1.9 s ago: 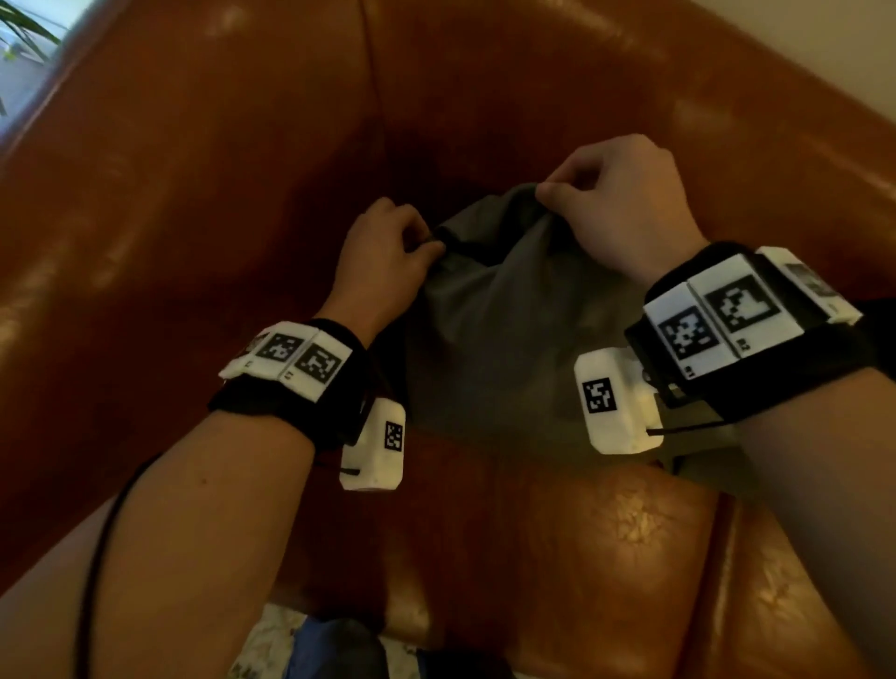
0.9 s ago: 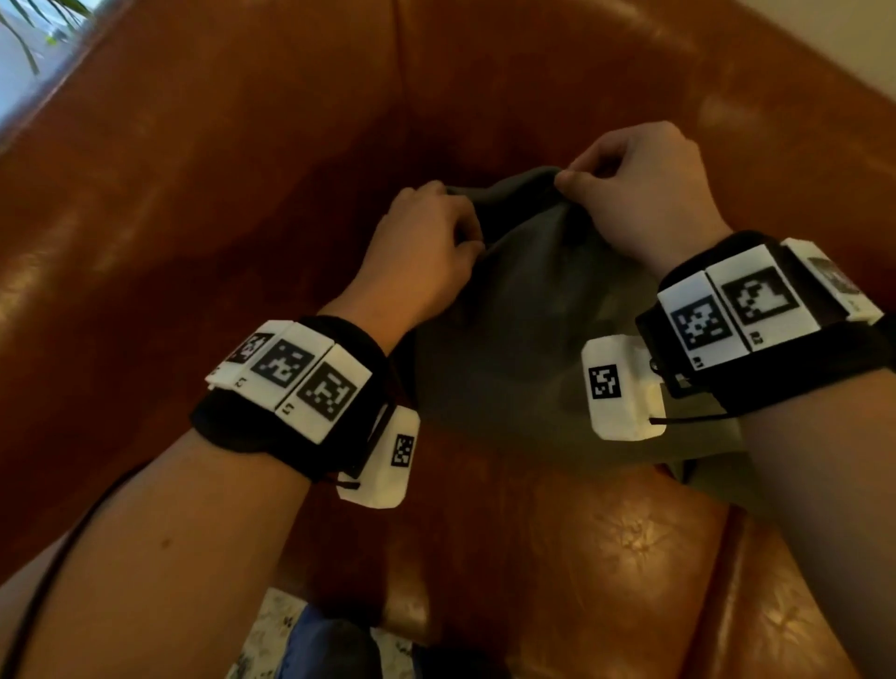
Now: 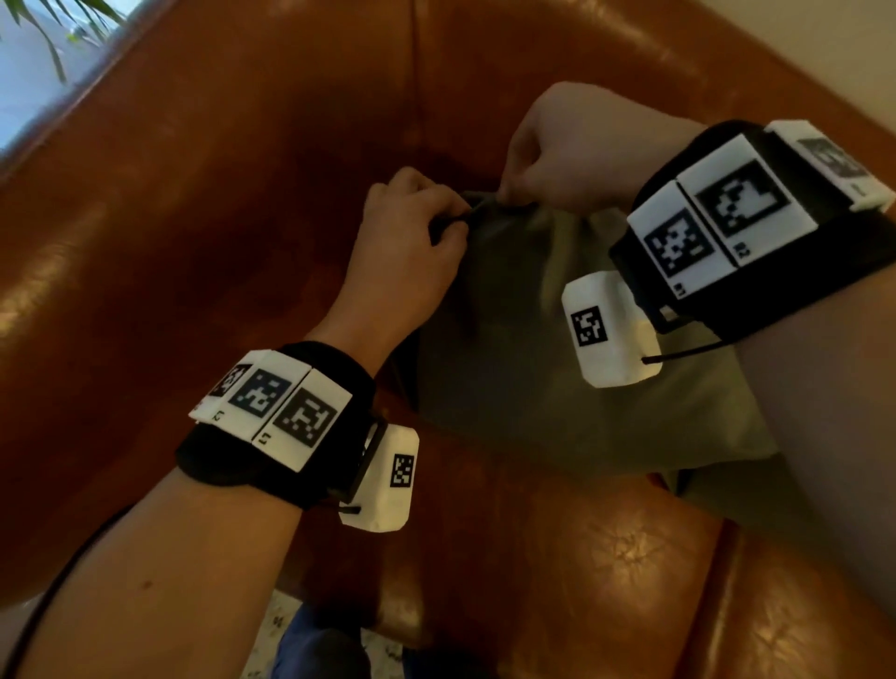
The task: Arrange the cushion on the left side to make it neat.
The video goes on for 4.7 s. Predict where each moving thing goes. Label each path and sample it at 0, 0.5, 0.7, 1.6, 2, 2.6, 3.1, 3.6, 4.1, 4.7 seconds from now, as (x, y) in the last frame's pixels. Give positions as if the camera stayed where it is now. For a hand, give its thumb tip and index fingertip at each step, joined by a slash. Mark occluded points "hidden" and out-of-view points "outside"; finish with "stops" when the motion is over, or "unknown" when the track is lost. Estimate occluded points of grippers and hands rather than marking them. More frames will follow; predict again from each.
olive green cushion: (581, 343) (589, 341) (593, 341) (591, 347) (598, 359) (588, 353) (581, 360) (584, 362) (603, 339) (604, 344)
left hand: (461, 210)/(471, 201) (485, 201)/(480, 191) (486, 209)/(483, 207) (495, 221)/(492, 212) (480, 246)/(483, 264) (455, 181)/(459, 183) (429, 195)/(450, 208) (424, 207)/(447, 214) (467, 163)/(490, 182) (461, 166)/(478, 179)
right hand: (493, 183)/(503, 197) (507, 159)/(498, 174) (510, 154)/(518, 161) (501, 148)/(520, 167) (467, 188)/(477, 195) (487, 152)/(504, 170) (490, 171)/(483, 199) (496, 161)/(492, 188) (496, 128)/(489, 129) (491, 136)/(490, 128)

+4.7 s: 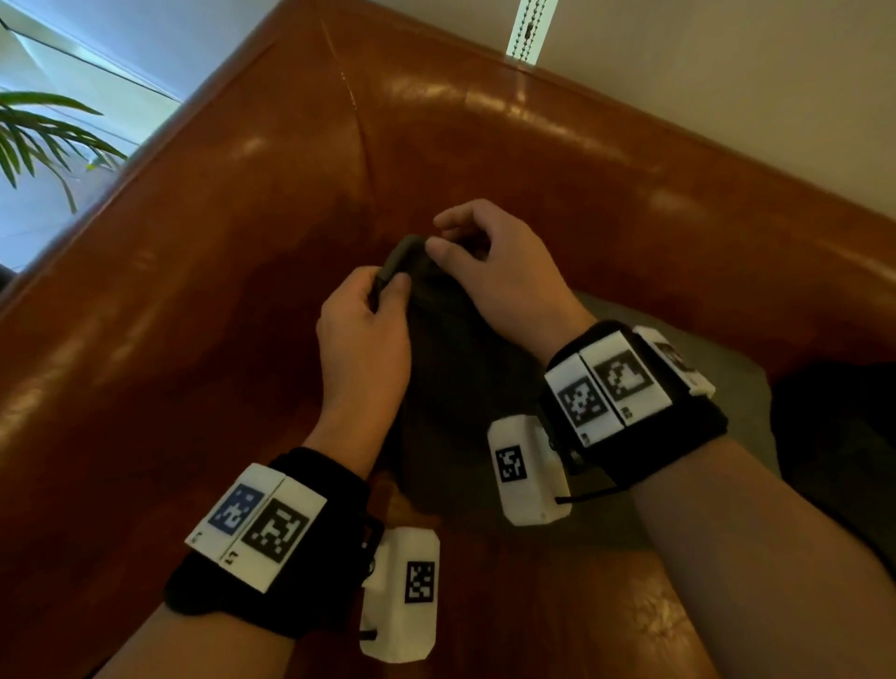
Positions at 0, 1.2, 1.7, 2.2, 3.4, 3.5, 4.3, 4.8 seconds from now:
olive green cushion: (560, 413) (594, 431) (626, 468) (627, 464) (635, 457) (637, 454) (665, 463) (650, 446)
left hand: (404, 264)/(422, 273) (754, 396)/(712, 384) (740, 411)/(757, 406) (766, 437)/(775, 402) (766, 390)/(754, 390) (770, 385)/(748, 390) (807, 458)/(801, 417) (750, 425)/(746, 413)
right hand: (429, 236)/(431, 226) (715, 441)/(719, 423) (736, 439)/(733, 439) (743, 440)/(731, 442) (776, 423)/(785, 421) (737, 450)/(751, 439) (770, 448)/(766, 432) (782, 442)/(782, 430)

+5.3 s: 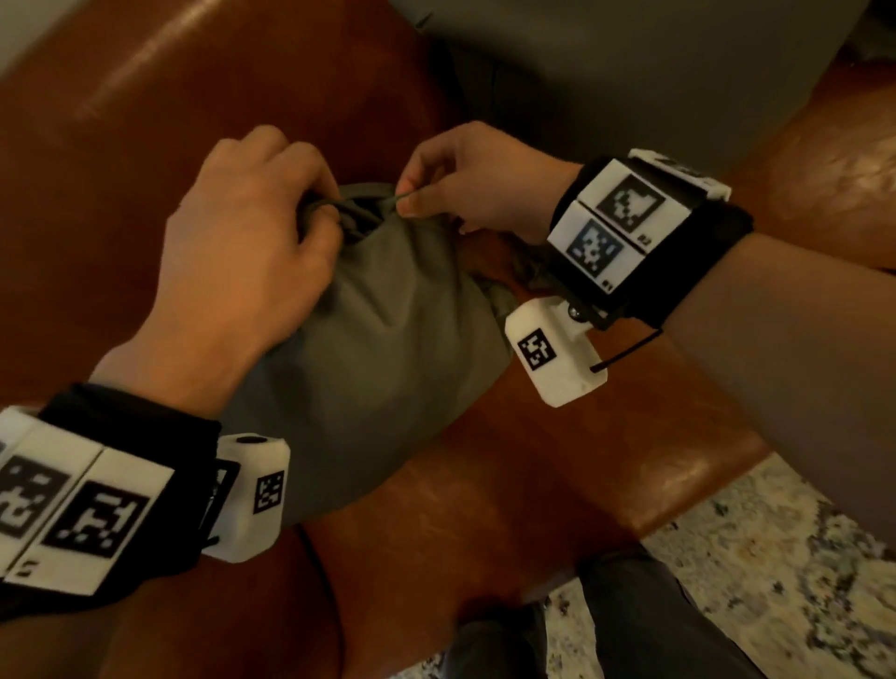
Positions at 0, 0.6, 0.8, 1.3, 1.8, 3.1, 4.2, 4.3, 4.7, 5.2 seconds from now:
olive green cushion: (294, 364) (281, 368) (274, 370) (265, 371) (268, 367) (253, 365) (265, 368) (264, 371) (260, 387) (270, 383)
left hand: (336, 201)/(331, 189) (316, 172)/(314, 179) (307, 179)/(305, 186) (350, 156)/(322, 159) (308, 129)/(304, 199) (280, 288)/(227, 254) (189, 336)/(150, 300) (168, 358)/(126, 323) (85, 417)/(55, 387) (109, 412)/(74, 382)
right hand: (400, 202)/(399, 202) (388, 178)/(387, 180) (369, 183)/(382, 180) (379, 157)/(381, 190) (360, 194)/(377, 203) (389, 145)/(371, 150) (223, 277)/(229, 225) (236, 266)/(250, 208) (292, 214)/(323, 145) (296, 234)/(325, 171)

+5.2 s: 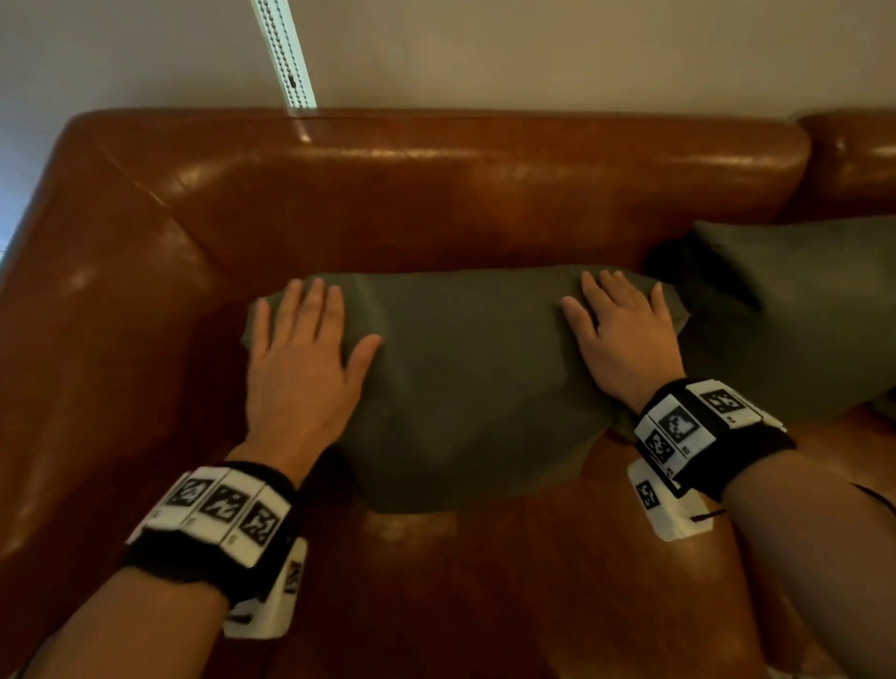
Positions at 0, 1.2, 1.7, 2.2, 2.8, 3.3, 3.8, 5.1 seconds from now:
olive green cushion: (469, 381) (476, 372) (479, 364) (462, 354) (454, 353) (458, 346) (455, 351) (447, 352)
left hand: (371, 330)/(328, 293) (361, 469)/(367, 489) (452, 329)/(431, 291) (559, 328)/(542, 287) (542, 322)/(529, 283) (533, 435)/(557, 380) (431, 563)/(468, 523) (429, 532)/(448, 519)
right hand: (566, 300)/(585, 275) (393, 328)/(397, 281) (627, 299)/(630, 268) (626, 352)/(594, 339) (611, 390)/(594, 372) (600, 364)/(591, 344) (615, 365)/(612, 344) (508, 472)/(500, 494)

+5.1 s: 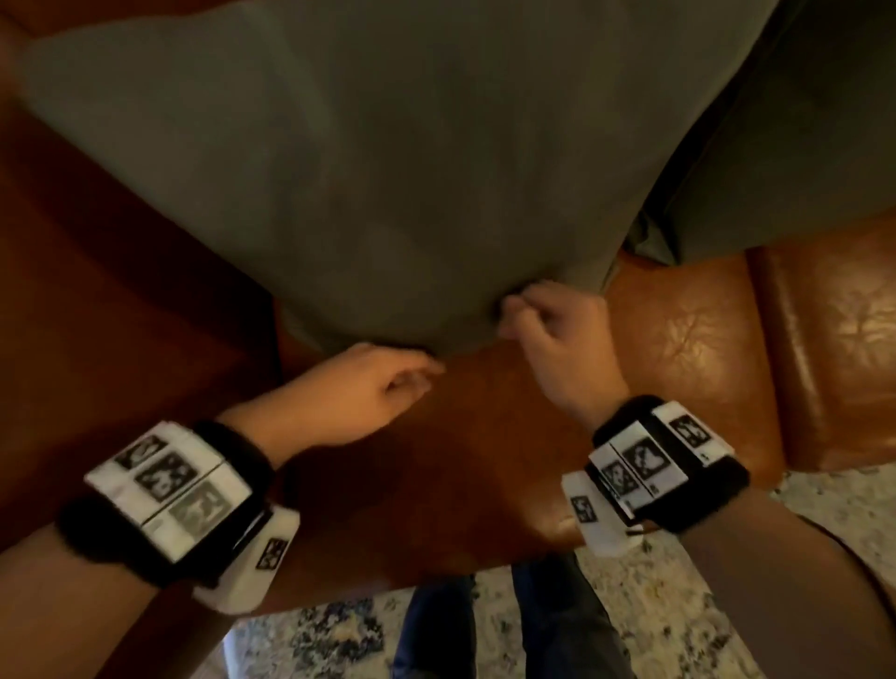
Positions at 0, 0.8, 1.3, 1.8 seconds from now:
olive green cushion: (420, 147) (437, 143) (448, 144) (448, 144)
left hand: (428, 384)/(450, 368) (452, 387)/(467, 374) (347, 316)/(343, 309) (202, 185)/(234, 168)
right hand: (521, 296)/(512, 327) (450, 345)/(448, 361) (555, 273)/(565, 293) (641, 31)/(582, 67)

